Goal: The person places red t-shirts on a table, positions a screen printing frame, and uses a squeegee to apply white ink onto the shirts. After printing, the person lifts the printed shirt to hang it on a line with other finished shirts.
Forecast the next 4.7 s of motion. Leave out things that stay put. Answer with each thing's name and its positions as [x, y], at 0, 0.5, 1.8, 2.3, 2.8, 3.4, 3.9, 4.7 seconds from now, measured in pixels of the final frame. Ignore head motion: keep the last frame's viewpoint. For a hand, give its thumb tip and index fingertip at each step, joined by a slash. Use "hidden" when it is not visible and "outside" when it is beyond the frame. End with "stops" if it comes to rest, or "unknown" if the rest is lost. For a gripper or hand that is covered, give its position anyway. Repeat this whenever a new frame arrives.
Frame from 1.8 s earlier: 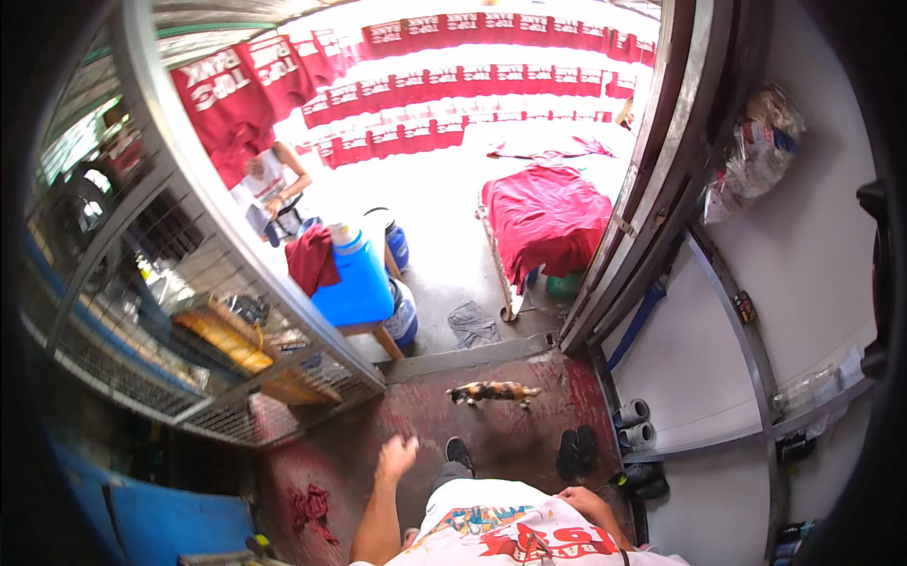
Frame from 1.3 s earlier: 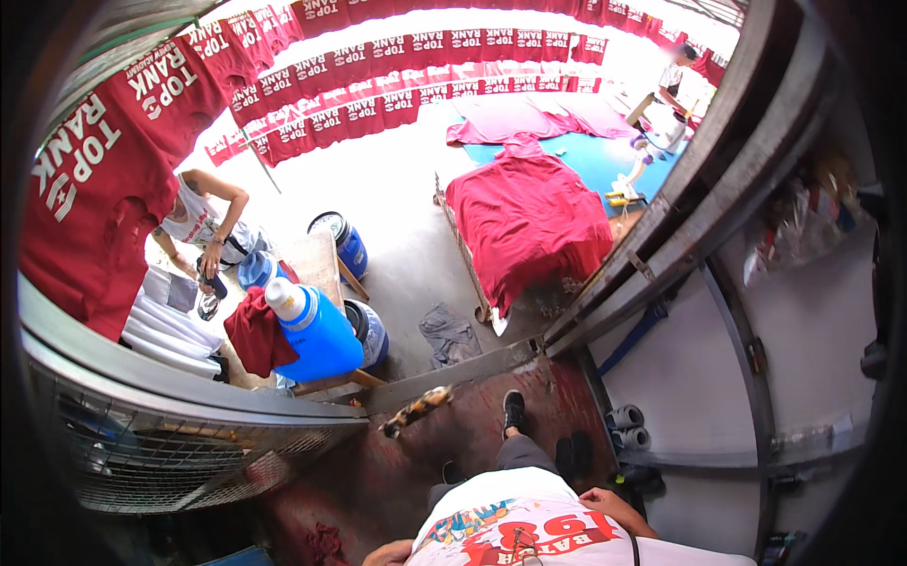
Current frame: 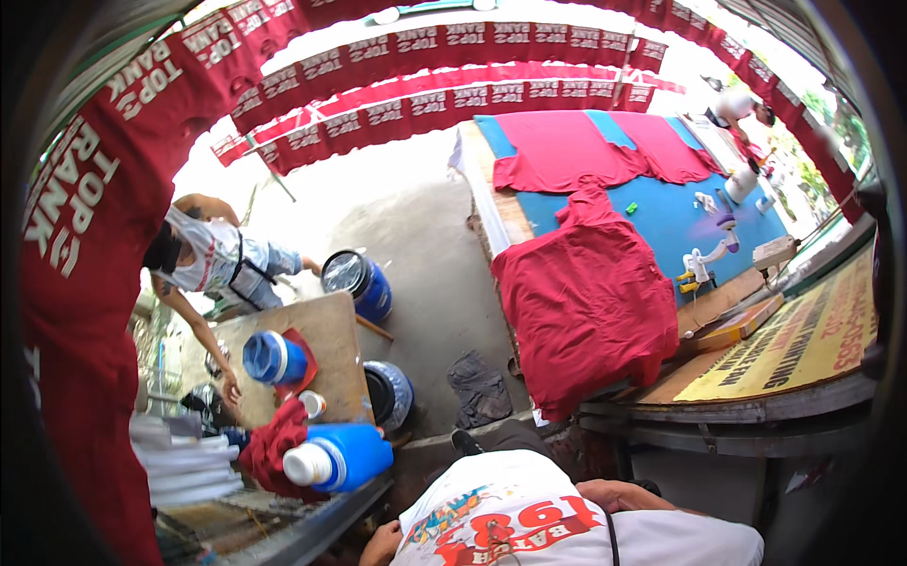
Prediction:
left hand: [417, 525]/[415, 523] [392, 395]/[386, 392] [411, 129]/[410, 132] [463, 126]/[462, 128] [542, 123]/[553, 126] [582, 153]/[601, 158] [558, 130]/[575, 139] [620, 106]/[626, 109]
right hand: [561, 499]/[567, 504] [525, 314]/[533, 306] [551, 141]/[573, 154] [536, 115]/[553, 123] [527, 149]/[529, 162] [556, 175]/[551, 189] [535, 175]/[526, 185] [625, 132]/[630, 140]

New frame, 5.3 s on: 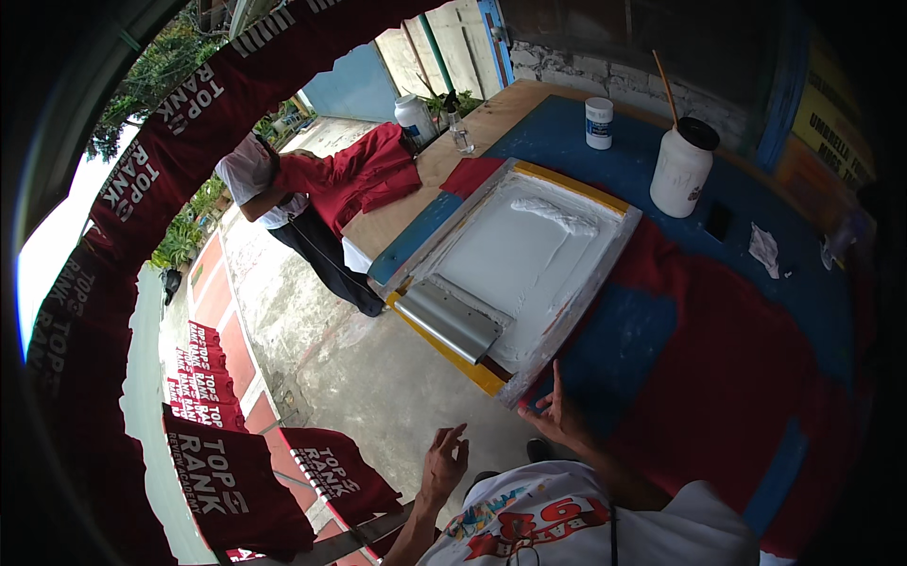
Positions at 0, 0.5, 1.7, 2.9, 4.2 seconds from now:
metal squeegee: [446, 317] [455, 314] [454, 281] [549, 195] [540, 205]
left hand: [467, 441]/[466, 423] [439, 354]/[454, 316] [433, 286]/[464, 274] [530, 192]/[556, 190] [528, 209]/[552, 203]
right hand: [521, 415]/[558, 365] [506, 405]/[557, 375] [496, 386]/[561, 365] [485, 401]/[555, 391] [484, 397]/[556, 382]

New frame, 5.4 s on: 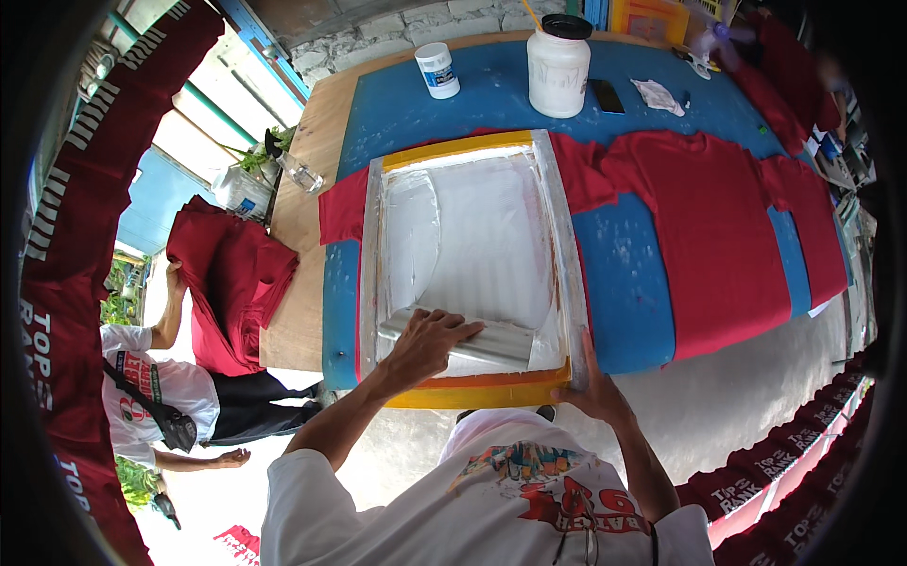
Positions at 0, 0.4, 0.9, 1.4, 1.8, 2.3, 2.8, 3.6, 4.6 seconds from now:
metal squeegee: [456, 338] [470, 362] [471, 307] [454, 192] [454, 174] [467, 299] [472, 362] [445, 201] [471, 355]
left hand: [444, 341]/[481, 323] [448, 378]/[476, 347] [459, 321]/[481, 289] [435, 197]/[464, 176] [442, 181]/[467, 163] [457, 308]/[482, 281] [466, 374]/[486, 346] [435, 206]/[459, 184] [459, 370]/[484, 341]

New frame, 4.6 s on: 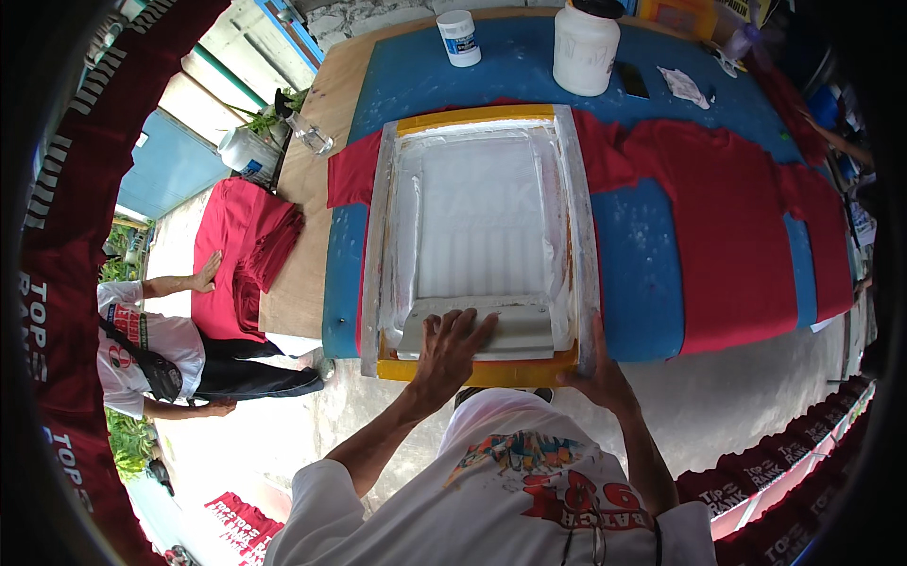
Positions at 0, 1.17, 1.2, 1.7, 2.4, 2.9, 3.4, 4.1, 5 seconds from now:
screen printing frame with yellow edges: [479, 241] [484, 236] [485, 236] [486, 234] [717, 297] [750, 279] [737, 248] stops
metal squeegee: [476, 330] [478, 343] [478, 343] [461, 327] [696, 395] [741, 354] [740, 328] stops
left hand: [463, 345]/[492, 317] [369, 327]/[363, 329] [366, 326]/[363, 329] [333, 314]/[344, 310] [591, 369]/[569, 369] [673, 338]/[641, 352] [677, 317]/[652, 339] [674, 323]/[650, 330] [677, 324]/[658, 341]
right hand: [560, 379]/[599, 315] [569, 348]/[606, 317] [572, 345]/[604, 318] [603, 314]/[596, 309] [770, 385]/[756, 379] [797, 349]/[783, 351] [789, 317]/[781, 314] stops

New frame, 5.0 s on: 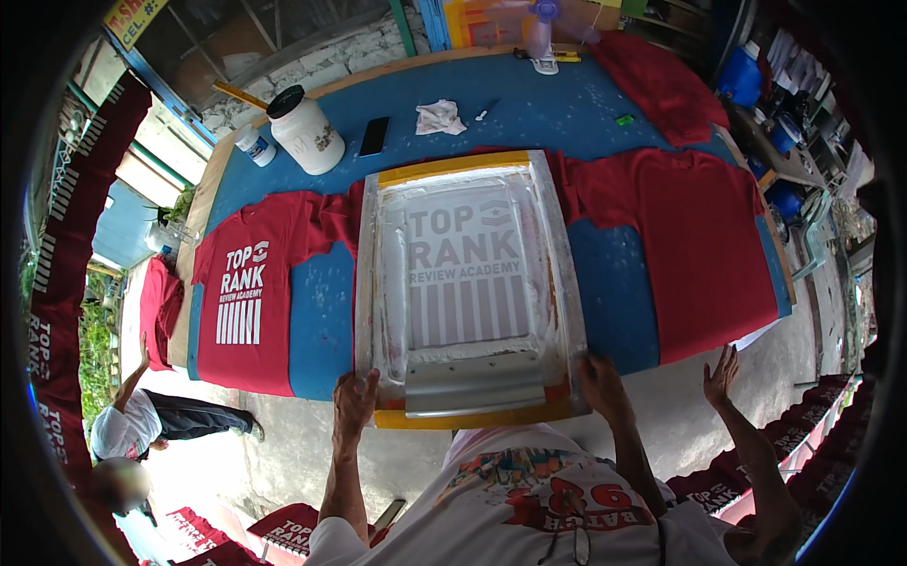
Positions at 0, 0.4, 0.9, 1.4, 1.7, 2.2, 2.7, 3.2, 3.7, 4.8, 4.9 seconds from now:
metal squeegee: [475, 385] [476, 384] [477, 386] [473, 379] [463, 352] [478, 397] [455, 221] [432, 194] [461, 367] [463, 306] [466, 348]
left hand: [373, 372]/[363, 386] [377, 372]/[370, 386] [383, 379]/[365, 377] [459, 404]/[480, 371] [449, 367]/[472, 336] [468, 409]/[490, 380] [444, 233]/[466, 213] [417, 207]/[437, 187] [449, 374]/[468, 347] [449, 322]/[474, 298] [452, 364]/[478, 335]
right hand: [581, 362]/[584, 356] [584, 361]/[589, 359] [583, 367]/[594, 352] [551, 408]/[583, 347] stops

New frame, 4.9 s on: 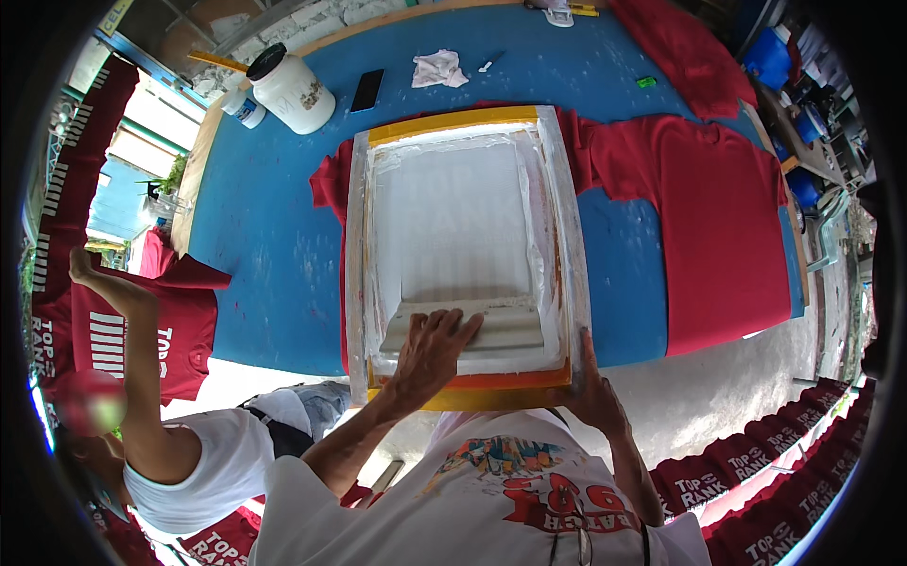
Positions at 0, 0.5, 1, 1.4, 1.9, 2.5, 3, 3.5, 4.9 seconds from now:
screen printing frame with yellow edges: [466, 255] [464, 254] [462, 244] [467, 244] [483, 259] [695, 273] [739, 280] [733, 253] [728, 252]
metal squeegee: [462, 328] [469, 355] [466, 367] [466, 367] [465, 371] [678, 384] [734, 362] [733, 338] [728, 339]
left hand: [448, 343]/[477, 314] [474, 387]/[488, 341] [422, 366]/[393, 335] [353, 350]/[352, 355] [318, 346]/[336, 345] [534, 377]/[522, 379] [669, 345]/[643, 354] [671, 338]/[649, 339] [681, 328]/[648, 336]
right hand: [548, 395]/[591, 330] [558, 375]/[589, 316] [581, 357]/[601, 307] [574, 358]/[593, 333] [616, 335]/[606, 331] [767, 350]/[751, 346] [789, 345]/[777, 354] [785, 317]/[773, 319] [771, 318]/[766, 312]

